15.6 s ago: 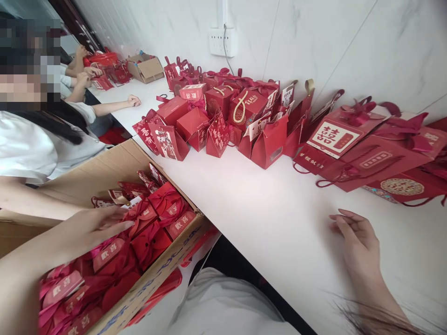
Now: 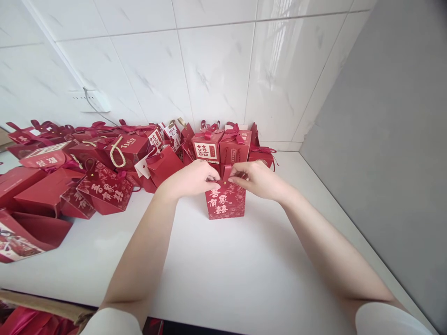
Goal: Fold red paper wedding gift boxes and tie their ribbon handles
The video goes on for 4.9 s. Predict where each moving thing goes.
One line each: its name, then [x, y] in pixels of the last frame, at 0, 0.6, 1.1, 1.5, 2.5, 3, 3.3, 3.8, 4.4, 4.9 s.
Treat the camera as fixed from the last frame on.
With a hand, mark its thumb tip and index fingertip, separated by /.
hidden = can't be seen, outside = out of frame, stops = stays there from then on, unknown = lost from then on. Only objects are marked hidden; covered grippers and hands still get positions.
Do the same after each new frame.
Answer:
red floral triangular gift box: [226, 198] [223, 200] [224, 200] [224, 199] [212, 190] [214, 190] [215, 187] [214, 184] stops
left hand: [218, 185]/[210, 190] [218, 184]/[205, 187] [220, 183]/[207, 188] [222, 185]/[212, 186] [202, 190]/[193, 185] [203, 195]/[195, 189] [205, 192]/[200, 189] [208, 186]/[216, 175] stops
right hand: [233, 179]/[234, 184] [229, 179]/[233, 187] [230, 180]/[233, 187] [229, 184]/[232, 188] [219, 188]/[217, 179] [221, 187]/[216, 181] [224, 181]/[218, 178] stops

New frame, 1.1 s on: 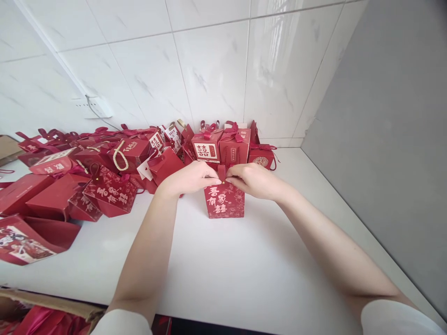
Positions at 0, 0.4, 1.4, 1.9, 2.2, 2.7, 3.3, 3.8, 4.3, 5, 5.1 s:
red floral triangular gift box: [225, 198] [225, 198] [214, 190] [215, 189] [216, 187] [215, 183] stops
left hand: [220, 182]/[207, 188] [222, 184]/[213, 186] [203, 190]/[194, 185] [204, 194]/[197, 189] [206, 191]/[201, 189] [209, 186]/[216, 174] [210, 186]/[216, 175] [209, 187]/[217, 175] [209, 188]/[216, 179] [207, 188]/[206, 188] [205, 186]/[205, 184]
right hand: [230, 179]/[233, 186] [229, 183]/[232, 187] [220, 187]/[218, 178] [222, 186]/[217, 180] [225, 180]/[220, 177] stops

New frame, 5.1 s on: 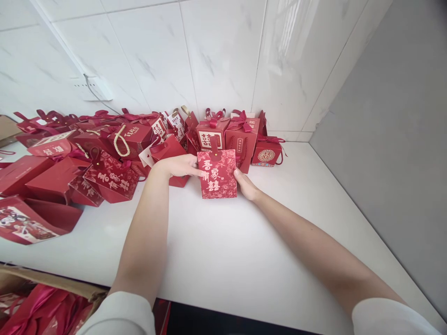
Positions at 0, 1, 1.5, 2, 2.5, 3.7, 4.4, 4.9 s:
red floral triangular gift box: [218, 174] [214, 189] [213, 182] [212, 182] [213, 179] [216, 173] [213, 181] [215, 188]
left hand: [209, 176]/[208, 174] [219, 178]/[218, 163] [210, 151]/[211, 147] [209, 148]/[213, 149] [207, 146]/[211, 146] [214, 156]/[214, 158] [213, 165]/[209, 164] [217, 177]/[206, 175]
right hand: [233, 171]/[224, 165] [220, 187]/[213, 169] [222, 187]/[217, 165] [221, 187]/[215, 171] [225, 182]/[213, 171] [227, 177]/[228, 162] [226, 177]/[227, 165] [226, 186]/[216, 168]

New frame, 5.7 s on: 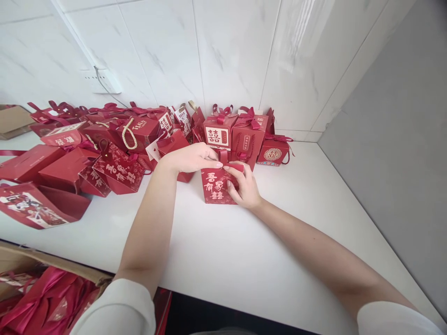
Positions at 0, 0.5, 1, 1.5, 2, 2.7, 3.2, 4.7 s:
red floral triangular gift box: [220, 183] [220, 184] [220, 183] [217, 180] [219, 179] [218, 171] [211, 165] [214, 173]
left hand: [222, 168]/[210, 171] [222, 166]/[206, 168] [220, 163]/[205, 168] [223, 148]/[215, 156] [218, 161]/[210, 163] [211, 159]/[206, 142] unknown
right hand: [230, 182]/[225, 167] [229, 182]/[224, 168] [231, 181]/[222, 167] [228, 179]/[239, 153] [226, 179]/[238, 153] [223, 186]/[230, 158] [219, 198]/[228, 160] [228, 184]/[232, 160]

